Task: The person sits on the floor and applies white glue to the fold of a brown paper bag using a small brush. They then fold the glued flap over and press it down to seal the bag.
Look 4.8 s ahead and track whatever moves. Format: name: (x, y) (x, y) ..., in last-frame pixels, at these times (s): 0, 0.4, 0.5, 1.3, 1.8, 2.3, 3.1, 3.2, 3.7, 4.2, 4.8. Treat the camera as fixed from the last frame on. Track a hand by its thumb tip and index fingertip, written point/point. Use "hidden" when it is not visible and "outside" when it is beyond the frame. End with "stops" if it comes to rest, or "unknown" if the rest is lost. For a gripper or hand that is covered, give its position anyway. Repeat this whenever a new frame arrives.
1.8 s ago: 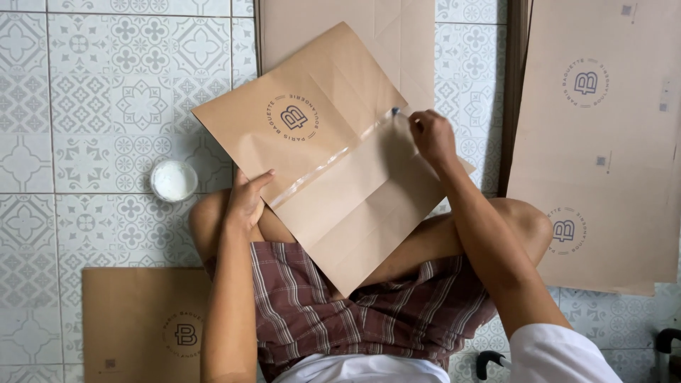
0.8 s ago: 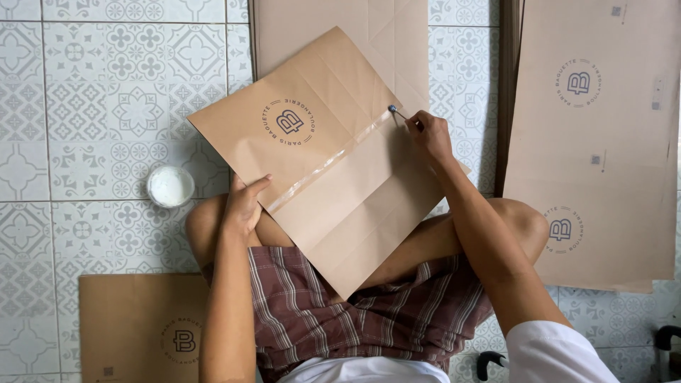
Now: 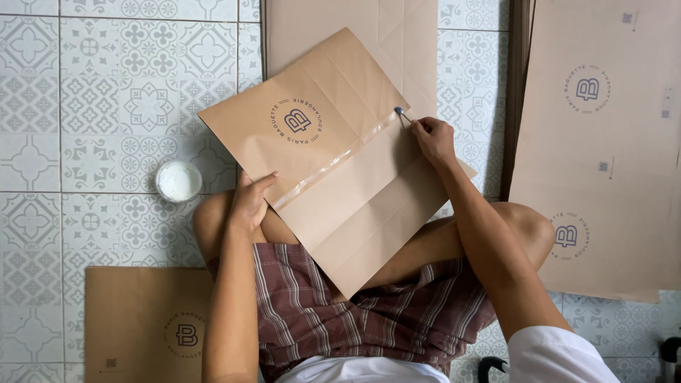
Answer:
small blue-tipped glue brush: (406, 118) (404, 122) (405, 121) (399, 125) (377, 143) (407, 119) (413, 111) (415, 108) (414, 108) (417, 112) (401, 104)
left hand: (281, 171)/(264, 155) (282, 169)/(265, 154) (282, 169)/(264, 154) (283, 169)/(264, 154) (283, 170)/(264, 156) (281, 170)/(263, 153) (284, 173)/(262, 152) (283, 173)/(261, 151) (282, 174)/(260, 152) (283, 174)/(262, 152) (284, 161)/(246, 147)
right hand: (413, 123)/(413, 128) (409, 127)/(411, 130) (410, 126)/(411, 129) (406, 133)/(412, 135) (383, 150)/(389, 153) (415, 119)/(418, 127) (420, 113)/(425, 119) (422, 110)/(425, 117) (420, 111)/(424, 118) (422, 115)/(425, 122) (409, 106)/(412, 111)

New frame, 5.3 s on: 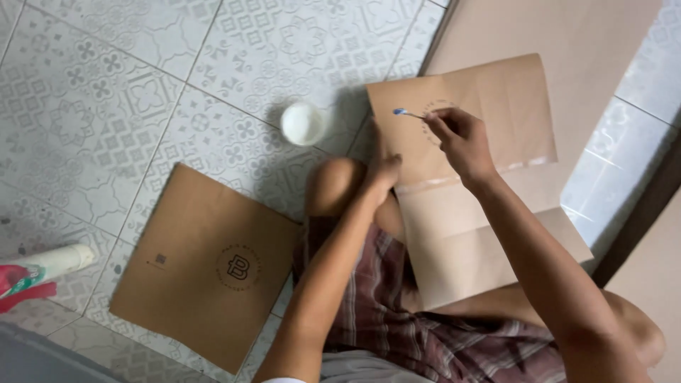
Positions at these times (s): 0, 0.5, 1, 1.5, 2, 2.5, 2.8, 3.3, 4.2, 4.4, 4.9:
small blue-tipped glue brush: (414, 115) (317, 113) (311, 103) (415, 121) (589, 170) (560, 168) (564, 166) (565, 169) (563, 170) (540, 174) (538, 168)
left hand: (402, 147)/(377, 119) (412, 146)/(393, 123) (411, 154)/(397, 129) (409, 146)/(385, 125) (412, 156)/(382, 121) (413, 152)/(394, 116) (414, 153)/(396, 117) (413, 153)/(396, 117) (416, 153)/(401, 119) stops
right hand: (426, 115)/(428, 120) (318, 112)/(321, 109) (318, 97)/(323, 97) (431, 120)/(426, 127) (601, 176)/(597, 185) (567, 169)/(567, 178) (570, 169)/(568, 178) (573, 172)/(570, 182) (572, 173)/(567, 182) (544, 174)/(546, 185) (544, 173)/(546, 180)

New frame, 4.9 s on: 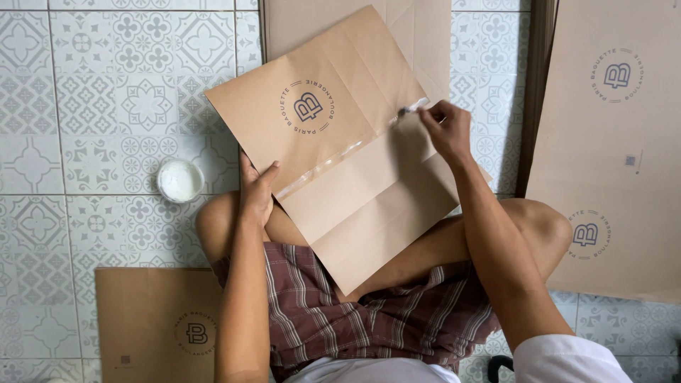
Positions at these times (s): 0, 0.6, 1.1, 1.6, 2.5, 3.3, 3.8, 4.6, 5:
small blue-tipped glue brush: (414, 111) (432, 102) (423, 106) (406, 120) (411, 114) (428, 105) (410, 115) (392, 127) (397, 126)
right hand: (420, 112)/(428, 118) (436, 103)/(441, 113) (427, 106)/(433, 115) (409, 121)/(417, 128) (413, 118)/(422, 125) (435, 106)/(441, 118) (411, 117)/(419, 123) (390, 130)/(399, 135) (400, 125)/(408, 135)

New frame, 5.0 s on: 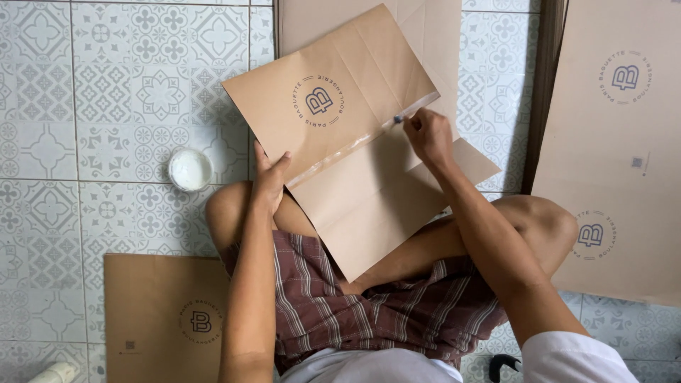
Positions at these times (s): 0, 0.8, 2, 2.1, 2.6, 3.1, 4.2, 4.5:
brown paper bag with logo and open flap: (363, 138) (364, 139) (367, 133) (367, 133) (352, 136) (325, 136) (333, 130) (337, 131)
small blue-tipped glue brush: (405, 121) (397, 126) (396, 107) (393, 107) (262, 118) (176, 158) (187, 158) (168, 158)
left hand: (294, 147)/(257, 129) (295, 148)/(256, 132) (295, 147)/(278, 130) (289, 139)/(263, 133) (276, 140)/(251, 134) (267, 149)/(240, 143) (268, 158)/(258, 149) (265, 146)/(259, 139)
right hand: (408, 121)/(416, 130) (395, 127)/(404, 133) (402, 106)/(406, 111) (402, 109)/(404, 109) (277, 115)/(280, 105) (181, 152)/(177, 151) (192, 154)/(189, 152) (179, 149)/(181, 146)

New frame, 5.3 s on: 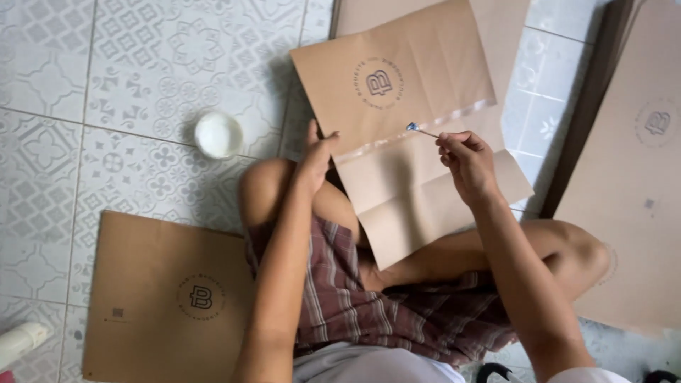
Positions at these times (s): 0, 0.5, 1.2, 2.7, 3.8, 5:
brown paper bag with logo and open flap: (413, 129) (414, 114) (415, 113) (424, 113) (426, 113) (429, 114)
small blue-tipped glue brush: (426, 133) (415, 128) (402, 132) (418, 125) (434, 122) (413, 136)
left hand: (345, 127)/(318, 114) (343, 120)/(315, 103) (342, 124)/(330, 110) (343, 139)/(315, 113) (342, 142)/(316, 106) (346, 137)/(321, 109)
right hand: (442, 137)/(448, 142) (426, 131)/(432, 137) (410, 139)/(416, 142) (428, 132)/(425, 134) (443, 131)/(441, 131) (424, 147)/(420, 146)

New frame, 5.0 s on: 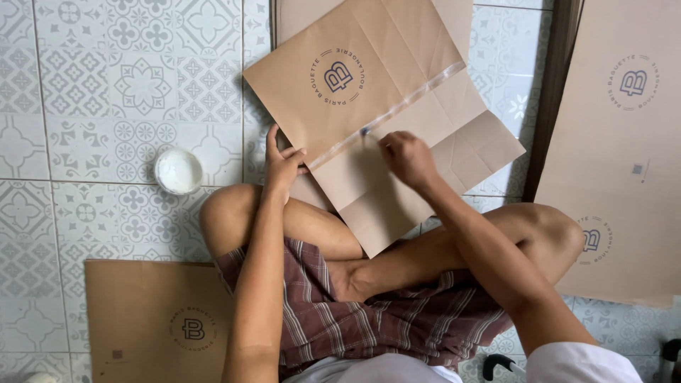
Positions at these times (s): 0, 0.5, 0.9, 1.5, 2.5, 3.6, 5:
brown paper bag with logo and open flap: (386, 113) (388, 112) (389, 112) (391, 112) (384, 106) (387, 97) (392, 94)
small blue-tipped glue brush: (375, 137) (364, 144) (357, 152) (403, 119) (390, 117) (372, 131) (372, 139)
left hand: (305, 149)/(277, 125) (305, 150)/(275, 125) (307, 152)/(277, 128) (309, 151)/(279, 129) (302, 148)/(273, 127) (317, 155)/(315, 136) (315, 155)/(314, 142)
right hand: (387, 147)/(383, 147) (377, 152)/(376, 152) (369, 161)/(369, 163) (413, 126)/(415, 133) (401, 123)/(401, 128) (382, 141)/(382, 139) (379, 148)/(381, 150)

